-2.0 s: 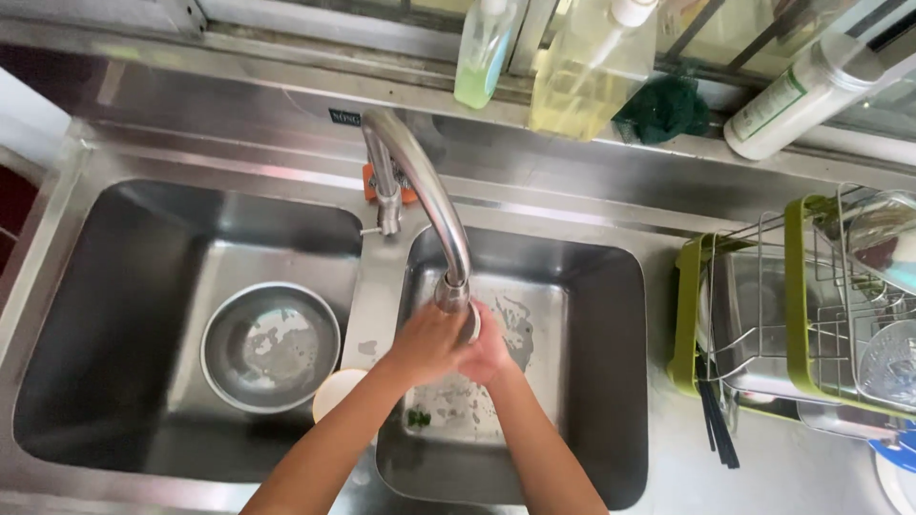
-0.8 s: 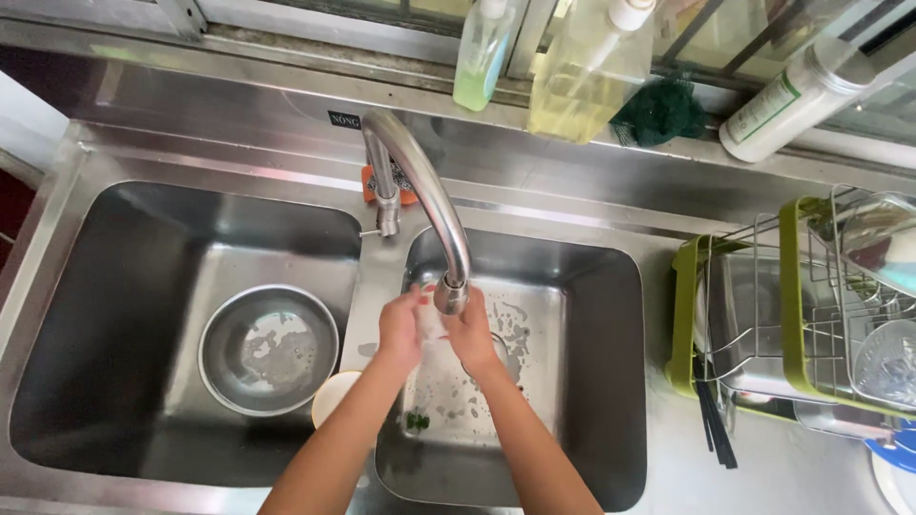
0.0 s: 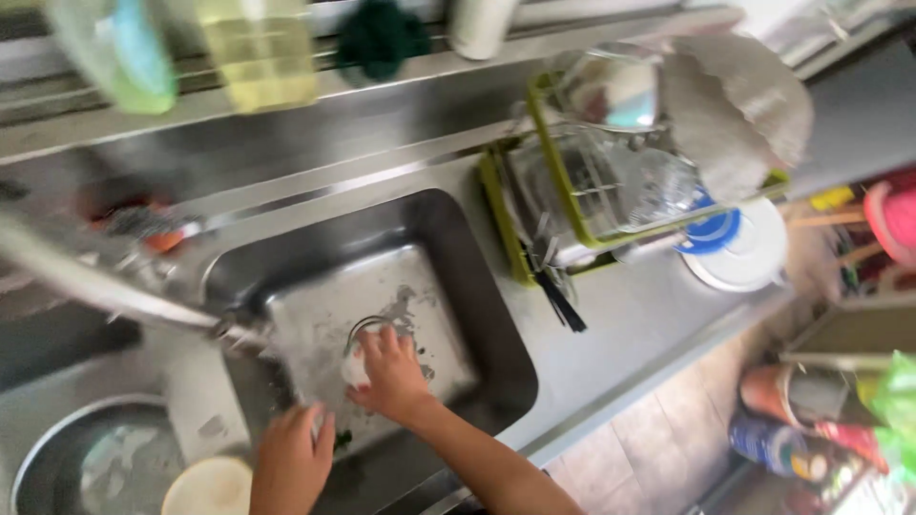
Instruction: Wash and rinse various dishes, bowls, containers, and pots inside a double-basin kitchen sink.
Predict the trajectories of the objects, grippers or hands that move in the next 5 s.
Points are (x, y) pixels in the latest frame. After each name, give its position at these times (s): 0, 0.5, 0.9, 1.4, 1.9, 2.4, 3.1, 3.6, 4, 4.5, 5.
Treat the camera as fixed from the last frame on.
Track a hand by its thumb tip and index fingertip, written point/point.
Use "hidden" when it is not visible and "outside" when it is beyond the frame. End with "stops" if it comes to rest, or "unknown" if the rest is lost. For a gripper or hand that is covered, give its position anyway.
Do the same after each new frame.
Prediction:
small white cup: (364, 360) (676, 240) hidden hidden hidden hidden hidden hidden hidden hidden hidden
small floral ceramic bowl: (210, 491) (210, 491) (210, 491) (239, 440) (296, 335) (316, 332) (318, 319) (320, 317) (326, 325) (268, 328) (315, 331)
left hand: (329, 422)/(320, 414) (351, 445)/(346, 435) (289, 505)/(282, 497) (266, 484)/(265, 456) (253, 339)/(259, 325) (252, 356)/(236, 316) (282, 293)/(259, 294) (276, 308)/(254, 304) (293, 341)/(258, 325) (310, 347)/(286, 328) (323, 354)/(303, 336)
right hand: (348, 394)/(363, 338) (645, 248)/(710, 238) (563, 199)/(574, 186) (583, 318)/(589, 307) (361, 394)/(358, 394) (335, 317)/(325, 313) (346, 297)/(325, 293) (360, 290)/(330, 290) (344, 291)/(311, 297) (308, 290)/(279, 315) (297, 299)/(276, 323)

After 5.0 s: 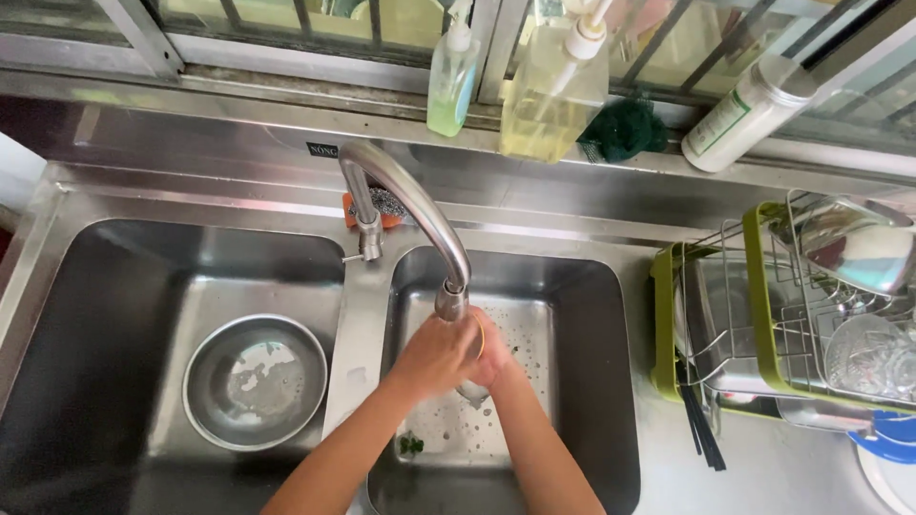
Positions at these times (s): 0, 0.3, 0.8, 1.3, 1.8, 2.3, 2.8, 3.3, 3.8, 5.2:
small floral ceramic bowl: (469, 338) (480, 339) (439, 324) (464, 307) (473, 322) (454, 321) (464, 341) (493, 318) hidden (843, 358)
wide stainless steel mixing bowl: (256, 382) (256, 382) (256, 382) (256, 382) (256, 382) (256, 382) (256, 382) (256, 382) (244, 370) (364, 384)
left hand: (477, 361)/(467, 337) (488, 379)/(476, 342) (431, 316)/(439, 322) (485, 340)/(479, 310) (463, 361)/(468, 334) (481, 343)/(469, 317) (460, 318)/(463, 307) (463, 334)/(457, 334) (274, 401)/(258, 404) (309, 424)/(312, 414)
right hand: (470, 306)/(446, 316) (473, 303)/(450, 314) (436, 311)/(446, 299) (484, 285)/(458, 286) (481, 300)/(446, 303) (470, 307)/(445, 310) (469, 306)/(443, 310) (468, 321)/(485, 302) (804, 321)/(797, 320) (438, 485)/(434, 443)

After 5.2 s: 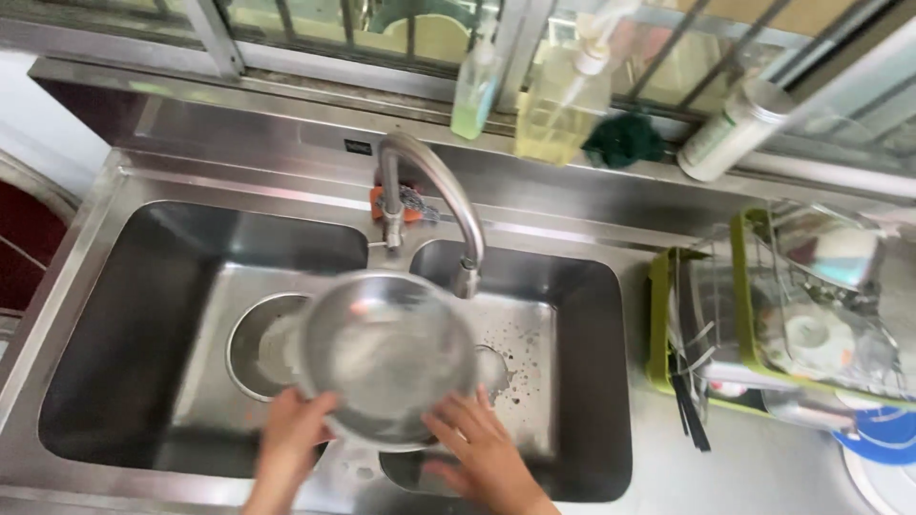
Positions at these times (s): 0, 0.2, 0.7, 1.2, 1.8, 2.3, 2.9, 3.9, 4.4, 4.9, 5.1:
wide stainless steel mixing bowl: (385, 359) (466, 365) (479, 368) (483, 359) (491, 363) (494, 358) (504, 350) (498, 364) (493, 339) (492, 346) (493, 347)
gooseneck faucet with spray head: (447, 190) (447, 190) (426, 210) (424, 199) (416, 198) (413, 204) (409, 208) (403, 212) (397, 210) (405, 205) (403, 205)
left hand: (331, 399)/(333, 392) (415, 351)/(396, 336) (474, 272)/(470, 272) (470, 266)/(462, 268) (464, 271)/(458, 271) (456, 278)/(451, 282) (451, 283)/(449, 286) (459, 286)/(461, 290) (442, 291)/(443, 298) (461, 274)/(459, 269) (461, 273)/(459, 267)
right hand: (450, 451)/(446, 413) (490, 428)/(479, 417) (514, 351)/(501, 372) (522, 346)/(515, 376) (540, 353)/(525, 379) (545, 348)/(526, 373) (557, 340)/(530, 348) (552, 351)/(534, 353) (512, 402)/(496, 391) (530, 405)/(514, 399) (529, 405)/(513, 400)

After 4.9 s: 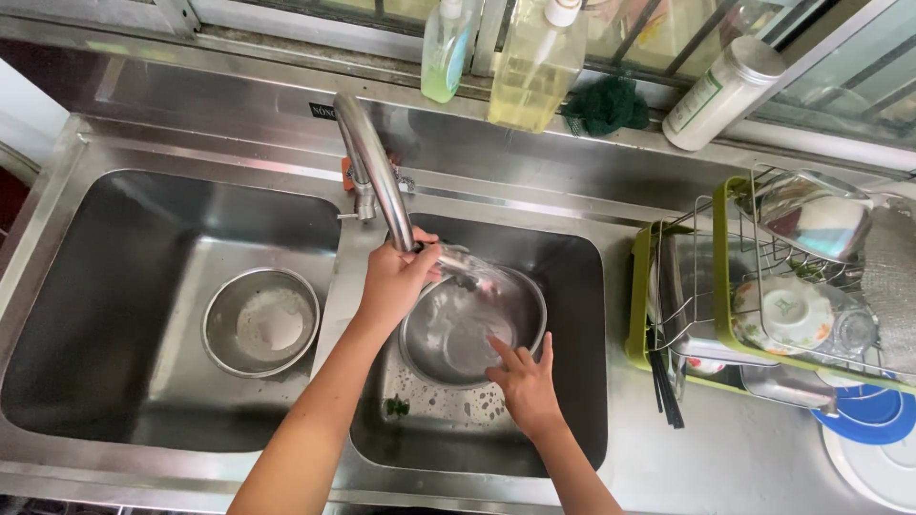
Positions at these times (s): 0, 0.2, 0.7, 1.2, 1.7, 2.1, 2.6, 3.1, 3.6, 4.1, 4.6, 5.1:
wide stainless steel mixing bowl: (472, 325) (473, 325) (472, 325) (464, 345) (468, 352) (468, 345) (473, 343) (472, 354) (488, 341) (481, 347) (484, 338) (481, 366)
left hand: (438, 249)/(437, 244) (438, 249)/(438, 241) (405, 274)/(404, 275) (431, 254)/(429, 245) (428, 264)/(428, 271) (433, 257)/(433, 254) (424, 268)/(423, 278) (424, 262)/(426, 266) (419, 259)/(414, 258) (420, 257)/(416, 256) (423, 265)/(422, 272) (416, 269)/(410, 265)
right hand: (510, 385)/(494, 377) (509, 384)/(493, 379) (507, 383)/(488, 375) (488, 398)/(473, 396) (475, 408)/(475, 409) (480, 401)/(474, 397) (495, 385)/(486, 383) (540, 357)/(518, 358) (547, 375)/(524, 366) (547, 372)/(521, 364) (483, 396)/(488, 385) (553, 351)/(529, 368)

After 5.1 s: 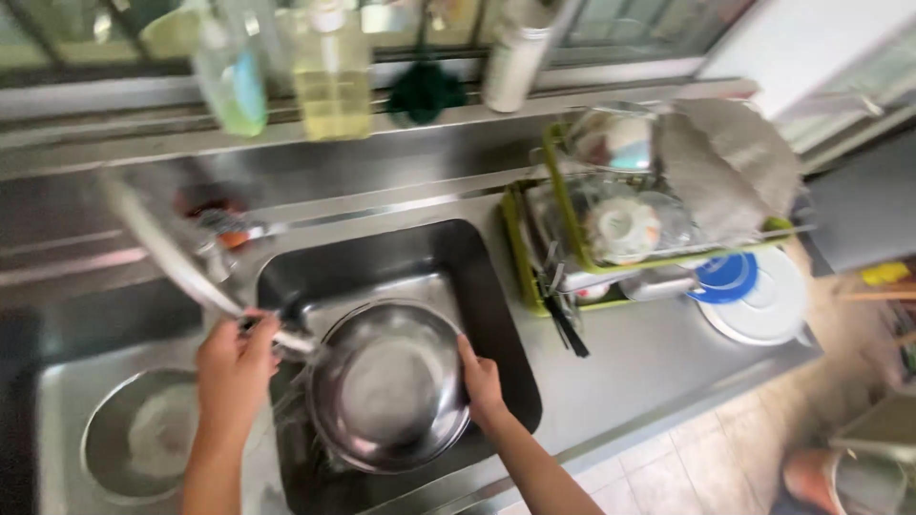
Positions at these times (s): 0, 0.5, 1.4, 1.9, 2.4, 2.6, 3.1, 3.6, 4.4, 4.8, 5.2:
wide stainless steel mixing bowl: (389, 385) (521, 282) (820, 129) hidden hidden hidden hidden (680, 143) stops
small stainless steel pot: (146, 433) (146, 433) (146, 433) (146, 433) (152, 436) (147, 431) (109, 466) (394, 405) (390, 359) (398, 366) (402, 367)
gooseneck faucet with spray head: (169, 257) (173, 258) (173, 258) (173, 258) (173, 258) (173, 258) (173, 258) (158, 243) (152, 235) (151, 238) (161, 234)
left hand: (276, 322)/(273, 319) (457, 341)/(461, 291) (735, 133)/(728, 124) (489, 365)/(485, 354) (171, 482)/(182, 483) (174, 470)/(186, 475) outside (296, 313)/(283, 301) (297, 301)/(303, 298) (293, 294)/(300, 290) (298, 298)/(309, 299)
right hand: (460, 338)/(447, 361) (635, 271)/(603, 271) (834, 168)/(782, 186) (664, 249)/(657, 256) (452, 412)/(456, 407) (451, 422)/(455, 418) (245, 513)/(211, 487) (427, 404)/(429, 395) (420, 345)/(421, 344) (444, 332)/(446, 353) (457, 332)/(460, 354)

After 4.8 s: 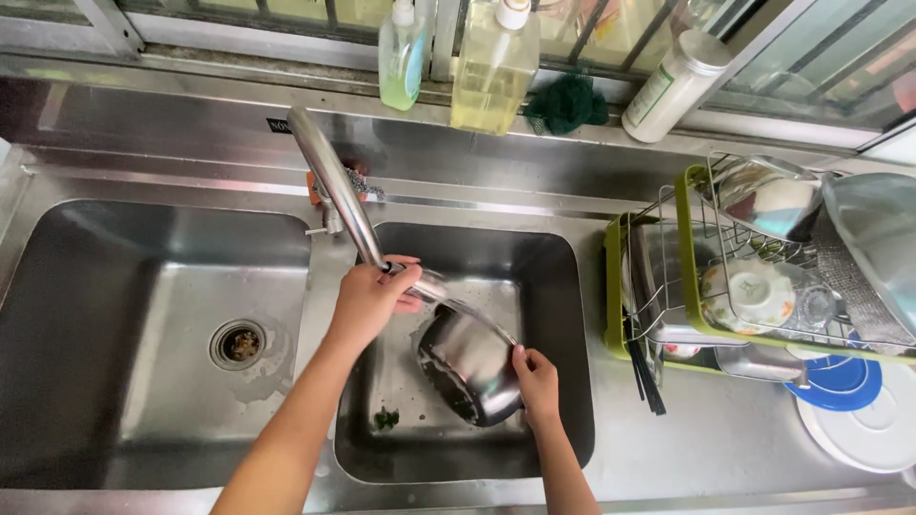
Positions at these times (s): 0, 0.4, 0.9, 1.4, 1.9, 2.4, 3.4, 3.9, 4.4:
small stainless steel pot: (469, 363) (472, 365) (482, 344) (476, 338) (472, 340) (478, 335) (496, 332) (490, 335) (494, 360)
left hand: (413, 268)/(417, 265) (417, 273)/(421, 276) (421, 273)/(427, 277) (421, 276)/(423, 282) (414, 265)/(408, 260) (423, 276)/(428, 281) (418, 285)/(423, 290) (404, 279)/(404, 279) (420, 271)/(432, 272)
right hand: (517, 346)/(512, 366) (529, 350)/(524, 372) (544, 342)/(526, 358) (535, 333)/(519, 350) (528, 334)/(516, 353) (525, 330)/(513, 348) (563, 335)/(535, 335) (563, 362)/(533, 347) (577, 360)/(545, 351)

